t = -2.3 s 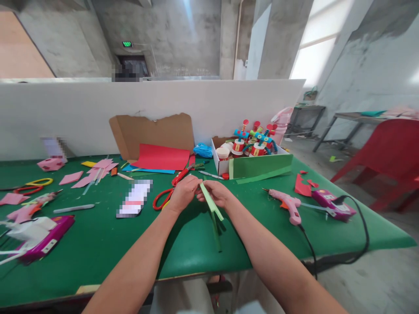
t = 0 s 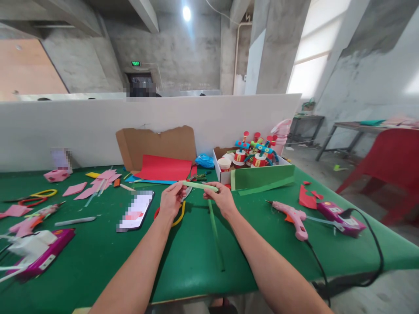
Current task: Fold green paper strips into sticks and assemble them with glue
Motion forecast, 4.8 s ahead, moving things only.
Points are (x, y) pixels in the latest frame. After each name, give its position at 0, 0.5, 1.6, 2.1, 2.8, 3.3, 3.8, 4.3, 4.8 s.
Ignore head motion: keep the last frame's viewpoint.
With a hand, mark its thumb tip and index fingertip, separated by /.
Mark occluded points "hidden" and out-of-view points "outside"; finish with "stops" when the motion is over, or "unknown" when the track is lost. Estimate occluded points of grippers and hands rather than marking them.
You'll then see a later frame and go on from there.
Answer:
light green paper strip: (199, 186) (198, 188) (199, 193) (201, 193) (199, 193) (200, 193) (204, 187) (201, 176) (181, 185)
left hand: (183, 181)/(184, 183) (191, 185)/(189, 184) (200, 191)/(200, 195) (199, 193)/(199, 195) (197, 193)/(196, 196) (198, 193)/(197, 197) (192, 194)/(192, 196) (196, 192)/(194, 177) (198, 187)/(196, 198)
right hand: (204, 188)/(205, 184) (206, 186)/(209, 185) (202, 190)/(203, 194) (202, 190)/(206, 192) (201, 192)/(203, 194) (202, 193)/(204, 196) (219, 181)/(220, 184) (218, 179)/(220, 180) (199, 192)/(201, 193)

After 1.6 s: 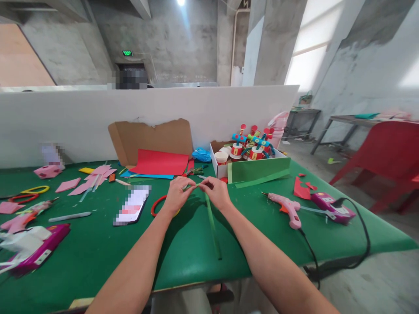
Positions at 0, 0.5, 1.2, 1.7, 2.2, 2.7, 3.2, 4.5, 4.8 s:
light green paper strip: (196, 186) (198, 186) (197, 186) (197, 187) (201, 180) (198, 169) (178, 178) (188, 182) (194, 180)
left hand: (197, 185)/(197, 188) (196, 186)/(197, 189) (195, 186)/(193, 189) (196, 186)/(195, 190) (189, 187)/(190, 189) (193, 185)/(191, 171) (195, 180)/(193, 191) (177, 171)/(179, 172) (181, 172)/(183, 173)
right hand: (199, 183)/(200, 187) (200, 183)/(203, 185) (198, 185)/(200, 187) (199, 186)/(201, 189) (217, 174)/(217, 177) (215, 171)/(217, 173) (196, 185)/(198, 186) (197, 186)/(201, 189) (202, 182)/(204, 181)

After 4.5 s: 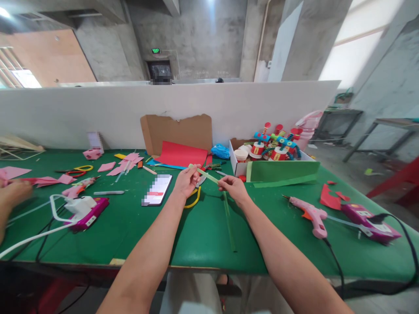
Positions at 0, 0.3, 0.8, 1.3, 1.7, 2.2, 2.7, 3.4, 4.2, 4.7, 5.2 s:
light green paper strip: (208, 176) (214, 175) (214, 177) (218, 177) (230, 174) (228, 175) (228, 175) (228, 176) (228, 175) (234, 173) (226, 175)
left hand: (199, 164)/(200, 166) (203, 166)/(204, 167) (218, 177)/(219, 178) (210, 175)/(209, 174) (213, 180)/(215, 174) (216, 183)/(214, 182) (216, 182)/(214, 181) (216, 181)/(213, 183) (215, 181)/(212, 183) (204, 174)/(201, 178) (189, 197)/(191, 186)
right hand: (216, 181)/(220, 184) (222, 177)/(223, 177) (218, 181)/(214, 167) (221, 178)/(219, 182) (222, 178)/(218, 183) (220, 182)/(217, 186) (221, 182)/(218, 186) (220, 182)/(217, 187) (221, 182)/(218, 187) (228, 177)/(225, 181) (227, 173)/(227, 177)

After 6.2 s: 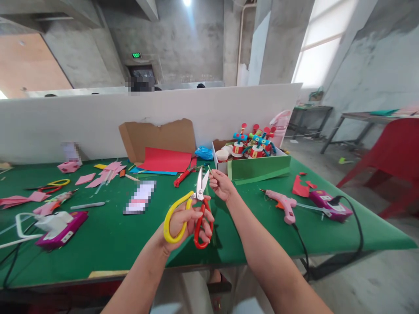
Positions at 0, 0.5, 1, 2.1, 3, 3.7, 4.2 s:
dark green paper strip: (217, 235) (217, 235) (217, 235) (217, 235) (217, 235) (217, 235) (187, 206)
red and yellow handled scissors: (194, 208) (194, 206) (195, 206) (196, 206) (178, 193) (168, 201) (168, 201)
left hand: (203, 213)/(210, 197) (204, 210)/(208, 193) (205, 209)/(211, 193) (209, 206)/(213, 193) (185, 198)/(183, 188) (205, 196)/(198, 196) (194, 189)/(195, 190)
right hand: (209, 169)/(213, 174) (209, 170)/(212, 174) (209, 169)/(213, 173) (208, 170)/(210, 174) (215, 165)/(216, 171) (215, 178)/(212, 175) (211, 185)/(204, 184)

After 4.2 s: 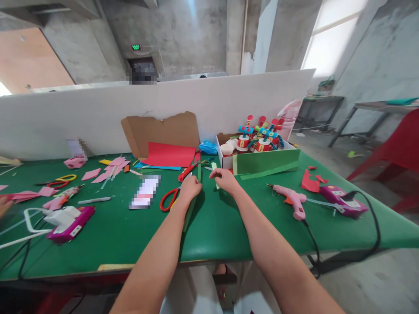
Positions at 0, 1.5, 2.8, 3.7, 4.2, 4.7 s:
light green paper strip: (215, 174) (206, 189) stops
dark green paper strip: (192, 201) (214, 198) (216, 194) (200, 175) (200, 164) (212, 180)
left hand: (199, 183)/(200, 184) (206, 174)/(205, 175) (200, 174)/(206, 175) (198, 168)/(197, 173) (192, 163)/(191, 166) (211, 177)/(214, 177)
right hand: (217, 180)/(209, 179) (204, 174)/(207, 178) (202, 179)/(203, 182) (199, 183)/(200, 187) (214, 166)/(213, 162) (211, 165)/(210, 171)

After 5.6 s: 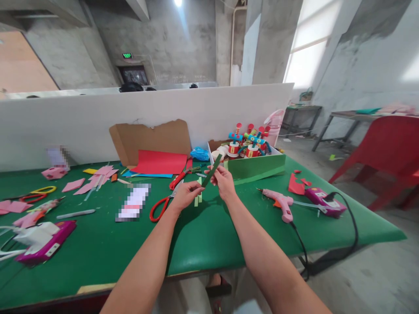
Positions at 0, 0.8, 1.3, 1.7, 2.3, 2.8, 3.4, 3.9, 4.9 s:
dark green paper strip: (211, 172) (206, 182) (198, 204) (203, 189) (203, 186) (200, 190) (196, 184) (198, 188) (212, 199)
left hand: (205, 188)/(201, 193) (198, 180)/(202, 180) (206, 196)/(202, 203) (204, 192)/(196, 197) (201, 179)/(204, 191) (207, 185)/(198, 191) (199, 180)/(194, 184) (199, 179)/(195, 181) (197, 183)/(201, 183)
right hand: (211, 166)/(209, 169) (205, 172)/(204, 176) (212, 167)/(211, 170) (201, 174)/(203, 176) (204, 174)/(201, 171) (202, 175)/(203, 180) (197, 178)/(199, 184) (194, 183)/(199, 190) (201, 182)/(196, 182)

